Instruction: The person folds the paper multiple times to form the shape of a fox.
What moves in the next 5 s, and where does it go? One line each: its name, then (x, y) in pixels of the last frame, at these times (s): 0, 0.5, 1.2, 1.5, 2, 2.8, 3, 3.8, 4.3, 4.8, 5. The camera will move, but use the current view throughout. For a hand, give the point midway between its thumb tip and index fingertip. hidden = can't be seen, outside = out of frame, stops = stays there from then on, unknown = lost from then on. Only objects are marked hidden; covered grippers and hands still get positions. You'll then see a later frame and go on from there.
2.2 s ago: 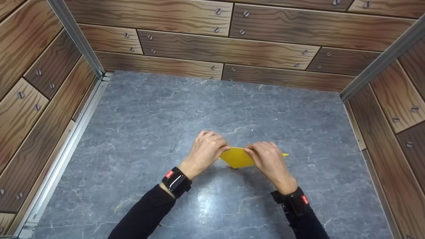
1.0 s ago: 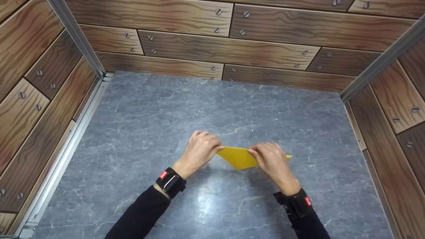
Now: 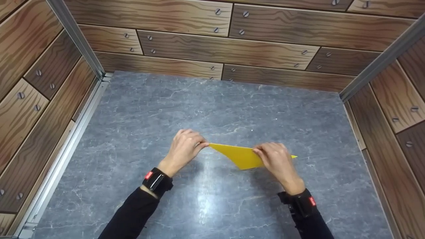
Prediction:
yellow origami paper: (247, 157) (241, 159) (229, 164) (230, 161) (231, 157) stops
left hand: (214, 146) (220, 146) (210, 152) (210, 150) (227, 162) stops
right hand: (259, 152) (254, 153) (254, 154) (253, 152) (254, 148) (237, 169) (237, 169) (237, 170) (240, 166) (241, 155) (240, 154)

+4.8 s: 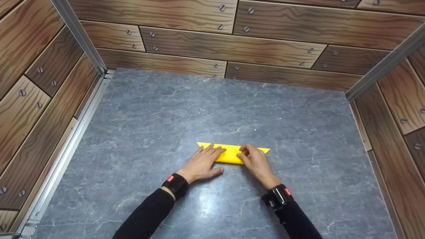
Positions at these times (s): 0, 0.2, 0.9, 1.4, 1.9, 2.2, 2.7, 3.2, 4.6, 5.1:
right hand: (244, 155) (243, 154) (242, 154) (242, 153) (242, 152) (241, 153) (239, 163) (240, 165) (248, 164) (243, 167)

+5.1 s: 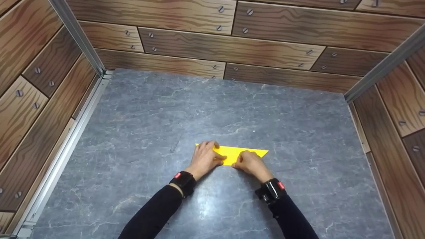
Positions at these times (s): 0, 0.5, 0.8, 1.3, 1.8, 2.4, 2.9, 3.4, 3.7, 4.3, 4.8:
right hand: (242, 168) (241, 168) (234, 166) (239, 168) (257, 168) (262, 161) (244, 159) (240, 158) (241, 156) (243, 144) (243, 141)

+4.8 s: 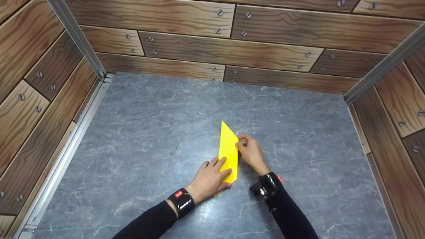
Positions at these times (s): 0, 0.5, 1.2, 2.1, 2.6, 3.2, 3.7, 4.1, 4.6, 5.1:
yellow origami paper: (228, 157) (232, 155) (236, 158) (234, 155) (234, 152) (234, 149) (234, 145) (233, 143) (233, 145) (233, 153)
left hand: (237, 178) (230, 152) (233, 162) (233, 159) (233, 155) (233, 153) (232, 150) (231, 147) (231, 149) (232, 154)
right hand: (243, 143) (248, 141) (250, 144) (249, 153) (248, 154) (248, 157) (249, 160) (249, 161) (251, 159) (252, 155)

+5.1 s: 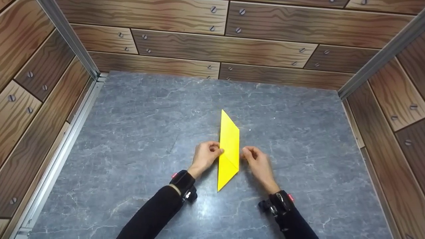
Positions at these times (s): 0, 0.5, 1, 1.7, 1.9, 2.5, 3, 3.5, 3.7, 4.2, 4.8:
left hand: (228, 151) (225, 154) (223, 155) (223, 152) (225, 153) (228, 157) (229, 155) (231, 154) (231, 155) (233, 160) (232, 161)
right hand: (248, 152) (242, 150) (234, 151) (232, 153) (232, 153) (235, 153) (238, 157) (240, 163) (240, 163) (244, 159) (250, 148)

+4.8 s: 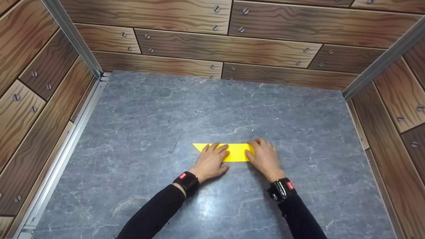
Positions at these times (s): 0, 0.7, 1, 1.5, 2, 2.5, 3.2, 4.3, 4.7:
right hand: (253, 149) (257, 152) (257, 154) (249, 164) (244, 164) (242, 166) (242, 175) (244, 177) (245, 180)

